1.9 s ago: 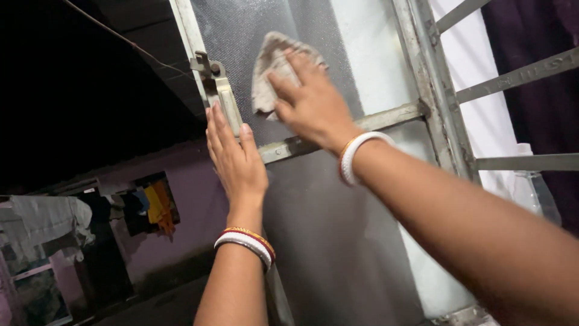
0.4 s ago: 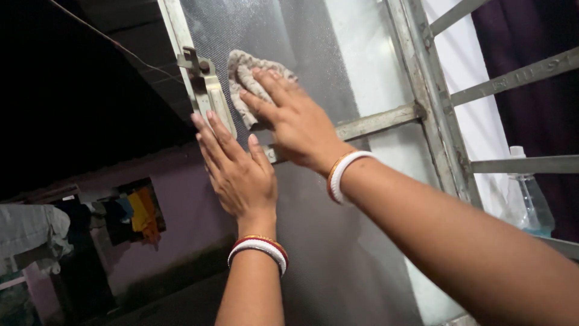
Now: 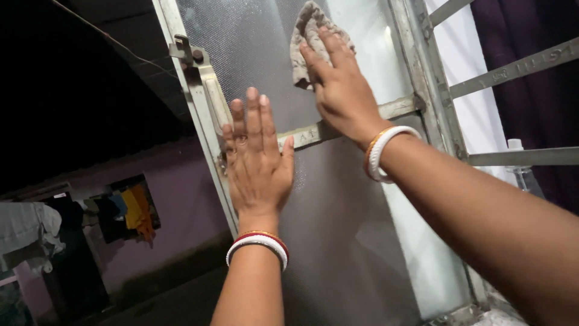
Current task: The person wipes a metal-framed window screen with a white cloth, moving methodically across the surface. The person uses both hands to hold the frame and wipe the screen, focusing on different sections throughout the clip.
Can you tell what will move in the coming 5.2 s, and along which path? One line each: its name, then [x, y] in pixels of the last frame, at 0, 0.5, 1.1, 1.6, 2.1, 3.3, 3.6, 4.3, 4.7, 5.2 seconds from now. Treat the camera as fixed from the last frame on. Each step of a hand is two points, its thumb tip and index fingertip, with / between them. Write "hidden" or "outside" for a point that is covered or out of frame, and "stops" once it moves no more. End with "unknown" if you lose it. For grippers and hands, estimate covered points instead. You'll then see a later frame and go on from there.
white cleaning cloth: [315, 43] [325, 35] [288, 35] [287, 38] [369, 38] [372, 99] [396, 99] [376, 141] [401, 145] [395, 150]
left hand: [291, 138]/[262, 98] [293, 140]/[277, 106] [292, 140]/[276, 109] [291, 140]/[270, 108] [283, 140]/[265, 107] [280, 149]/[264, 116] [280, 149]/[264, 115] [336, 206]/[313, 168] stops
right hand: [320, 84]/[301, 46] [340, 69]/[314, 33] [304, 72]/[281, 36] [301, 76]/[279, 41] [376, 72]/[357, 37] [390, 132]/[366, 105] [408, 140]/[384, 108] [378, 173]/[368, 148] [413, 180]/[395, 149] [410, 188]/[386, 155]

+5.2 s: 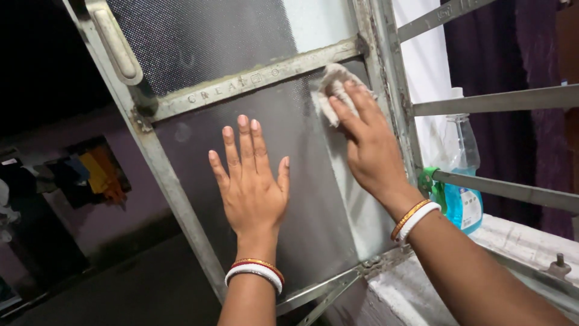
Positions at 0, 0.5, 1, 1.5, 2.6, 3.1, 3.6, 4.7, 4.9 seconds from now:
white cleaning cloth: [338, 92] [326, 99] [307, 114] [288, 129] [295, 113] [282, 104] [287, 106] [246, 113] [270, 108]
left hand: [285, 158]/[252, 122] [284, 159]/[252, 122] [285, 160]/[253, 124] [283, 160]/[252, 123] [304, 166]/[289, 125] [301, 135]/[278, 97] [306, 134]/[294, 97] [275, 139]/[256, 103] [294, 134]/[280, 98]
right hand: [354, 133]/[329, 99] [343, 139]/[319, 105] [331, 151]/[306, 119] [314, 165]/[286, 135] [310, 156]/[297, 111] [345, 116]/[336, 85] [342, 130]/[328, 97] stops

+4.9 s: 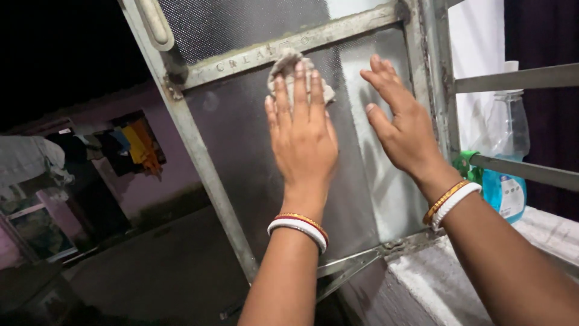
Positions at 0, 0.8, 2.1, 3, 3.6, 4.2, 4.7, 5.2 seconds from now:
white cleaning cloth: [298, 81] [249, 102] [248, 108] [244, 123] [258, 134] [243, 137] [261, 133] [289, 115]
left hand: [321, 111]/[309, 72] [281, 123]/[257, 87] [271, 135]/[251, 97] [275, 148]/[255, 113] [281, 160]/[264, 125] [264, 161]/[241, 128] [301, 148]/[265, 116] [250, 161]/[226, 125]
right hand: [372, 109]/[363, 73] [371, 112]/[362, 73] [364, 114]/[357, 73] [362, 114]/[358, 73] [361, 113]/[356, 71] [361, 115]/[356, 73] [342, 122]/[335, 86] [300, 152]/[283, 118]

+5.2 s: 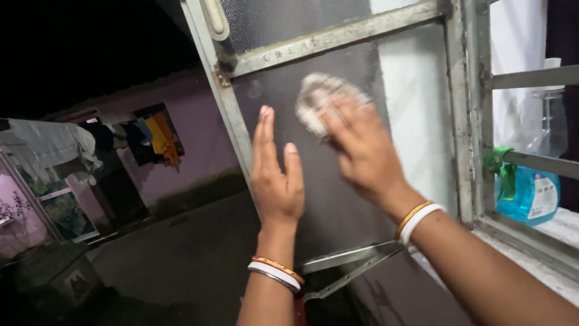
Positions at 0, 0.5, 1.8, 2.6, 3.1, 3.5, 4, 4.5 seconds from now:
white cleaning cloth: [327, 105] [327, 102] [386, 76] [362, 95] [395, 77] [414, 86] [396, 109] [364, 125]
left hand: [289, 147]/[268, 112] [280, 156]/[257, 126] [283, 158]/[257, 128] unknown
right hand: [335, 142]/[322, 108] [340, 148]/[323, 111] [387, 118]/[372, 83] [370, 134]/[353, 99] [386, 119]/[379, 81] [408, 124]/[399, 88] [403, 147]/[386, 112] [378, 160]/[360, 130]

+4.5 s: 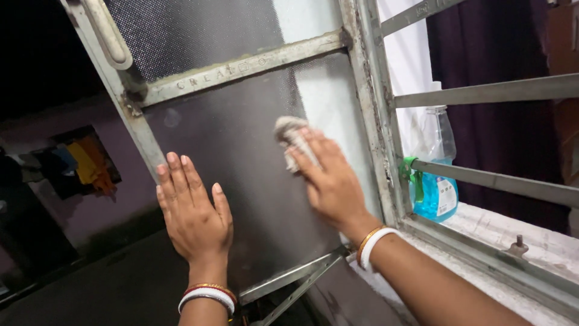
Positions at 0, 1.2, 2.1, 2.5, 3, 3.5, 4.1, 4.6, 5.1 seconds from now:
white cleaning cloth: [295, 142] [293, 147] [305, 147] [303, 139] [272, 145] [224, 162] [211, 152] [193, 179] [196, 199]
left hand: [214, 185]/[182, 157] [209, 188]/[180, 159] [178, 191]/[145, 173] [162, 186]/[171, 186] [159, 189]/[177, 195] [157, 188]/[177, 194] [158, 189]/[175, 193] [157, 192]/[172, 192] [158, 195]/[175, 191]
right hand: [312, 175]/[291, 147] [308, 180]/[291, 154] [307, 182]/[296, 149] [306, 176]/[291, 141] [281, 187]/[261, 152] [246, 197]/[221, 168] [232, 185]/[206, 159] [210, 203]/[179, 186] [212, 222]/[183, 203]

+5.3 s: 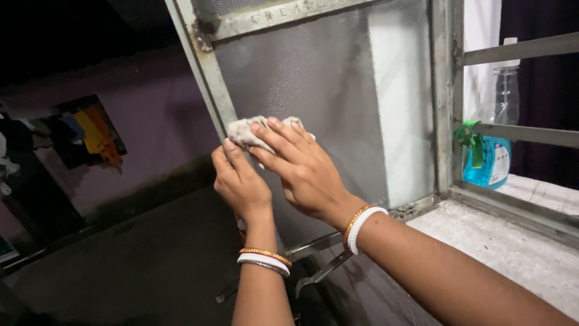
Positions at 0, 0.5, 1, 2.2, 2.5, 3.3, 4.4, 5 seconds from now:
white cleaning cloth: [264, 137] [288, 146] [273, 149] [259, 142] [300, 112] [292, 173] [281, 178] [280, 183]
left hand: [228, 142]/[236, 142] [228, 142]/[238, 148] [227, 142]/[238, 147] [228, 142]/[235, 143] [226, 141]/[237, 150] [226, 142]/[234, 148] [244, 196]/[257, 201] [236, 200]/[255, 204]
right hand: [281, 165]/[254, 144] [304, 175]/[281, 152] [294, 179]/[269, 154] [278, 175]/[255, 148] [314, 147]/[292, 123] [307, 199]/[287, 181] [303, 198]/[282, 189] [302, 210]/[278, 197]

